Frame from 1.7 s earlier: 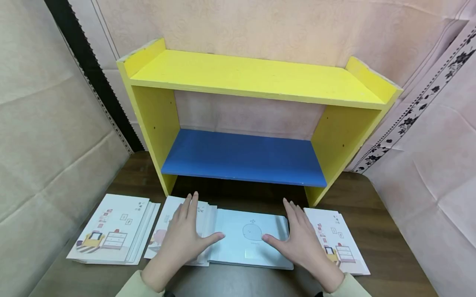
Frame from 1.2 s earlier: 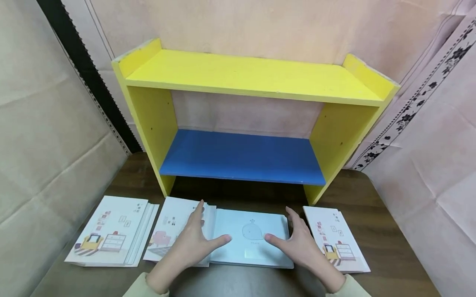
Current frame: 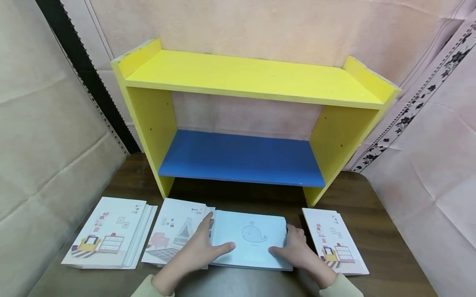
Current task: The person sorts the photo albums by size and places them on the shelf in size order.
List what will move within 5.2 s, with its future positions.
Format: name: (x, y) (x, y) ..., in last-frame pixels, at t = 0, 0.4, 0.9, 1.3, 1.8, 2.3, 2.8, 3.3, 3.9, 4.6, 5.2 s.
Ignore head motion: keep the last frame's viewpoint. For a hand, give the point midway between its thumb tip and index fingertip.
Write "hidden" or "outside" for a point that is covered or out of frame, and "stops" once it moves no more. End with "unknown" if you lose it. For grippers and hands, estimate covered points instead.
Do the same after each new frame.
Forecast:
stack of light blue whale albums: (250, 239) (252, 238) (252, 243) (250, 237) (246, 233) (250, 223) (254, 206) (256, 181) (265, 141) (269, 120) (266, 94)
left hand: (220, 226) (221, 226) (223, 229) (223, 226) (214, 220) (212, 210) (217, 215) (212, 190) (215, 155) (218, 138) (214, 105)
right hand: (278, 237) (277, 238) (278, 236) (275, 232) (275, 232) (281, 224) (288, 207) (287, 196) (300, 165) (313, 143) (316, 113)

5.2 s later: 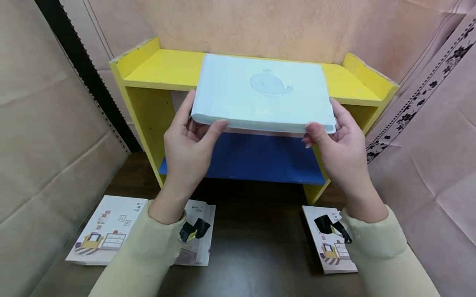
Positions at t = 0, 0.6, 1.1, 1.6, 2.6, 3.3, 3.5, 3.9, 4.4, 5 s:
stack of light blue whale albums: (263, 92) (258, 80) (257, 73) stops
stack of white albums with yellow armchair cover: (329, 241) (329, 241) (329, 241) (329, 241) (329, 241) (329, 241) (329, 241) (329, 241) (315, 241) (310, 239)
left hand: (210, 104) (203, 82) (208, 76) (207, 82) (238, 188) (273, 215) (282, 221) (296, 235) (303, 243) (302, 243)
right hand: (312, 111) (304, 92) (308, 87) (309, 90) (302, 193) (331, 215) (338, 219) (337, 222) (331, 228) (329, 225)

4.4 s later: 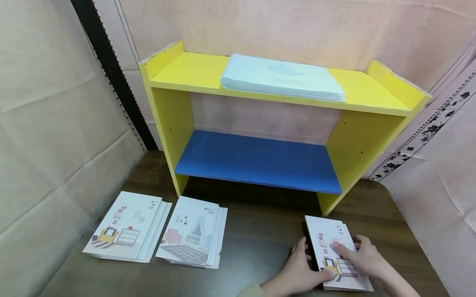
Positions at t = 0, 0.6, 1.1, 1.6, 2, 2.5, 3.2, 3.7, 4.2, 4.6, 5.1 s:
stack of white albums with yellow armchair cover: (337, 253) (332, 252) (333, 252) (330, 251) (318, 240) (305, 221) (295, 213) (284, 205) (269, 195) (264, 191) (254, 182)
left hand: (317, 253) (315, 254) (313, 254) (307, 250) (295, 239) (283, 224) (272, 215) (261, 205) (246, 197) (241, 194) (233, 189)
right hand: (346, 240) (345, 237) (345, 239) (337, 234) (328, 225) (318, 209) (309, 202) (298, 204) (285, 210) (280, 210) (271, 201)

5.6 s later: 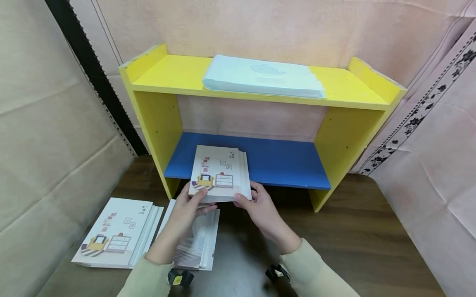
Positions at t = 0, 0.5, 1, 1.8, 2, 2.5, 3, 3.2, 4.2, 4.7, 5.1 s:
stack of white albums with yellow armchair cover: (219, 172) (204, 165) (195, 159) (192, 153) stops
left hand: (203, 183) (187, 177) (179, 173) (175, 173) (175, 174) (182, 190) (181, 203) (178, 205) (176, 214) (177, 220) (178, 220)
right hand: (239, 189) (224, 189) (214, 183) (208, 181) (208, 182) (213, 197) (216, 208) (216, 211) (216, 220) (214, 224) (213, 226)

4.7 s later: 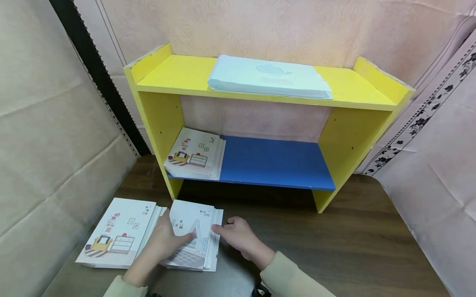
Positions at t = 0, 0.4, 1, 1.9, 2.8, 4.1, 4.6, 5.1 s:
stack of white albums with tower cover: (190, 235) (190, 235) (191, 235) (202, 235) (227, 218) (242, 210) (236, 195) (233, 186)
left hand: (181, 220) (181, 221) (180, 221) (187, 220) (207, 219) (224, 215) (220, 200) (215, 192)
right hand: (218, 225) (216, 226) (217, 224) (219, 221) (243, 206) (259, 199) (253, 206) (249, 210)

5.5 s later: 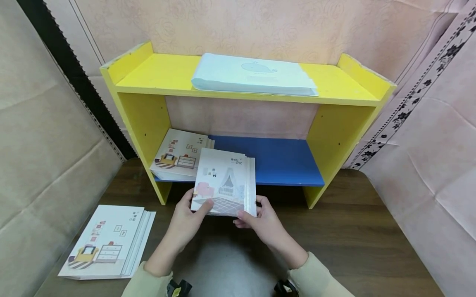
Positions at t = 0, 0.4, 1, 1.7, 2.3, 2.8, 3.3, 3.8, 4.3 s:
stack of white albums with tower cover: (225, 182) (226, 182) (229, 176) (228, 164) (228, 158) stops
left hand: (207, 194) (208, 195) (212, 190) (211, 182) (212, 180) (212, 180) (199, 195) (152, 207) (110, 212)
right hand: (241, 206) (243, 203) (247, 195) (243, 186) (242, 183) (241, 182) (229, 194) (197, 217) (174, 228)

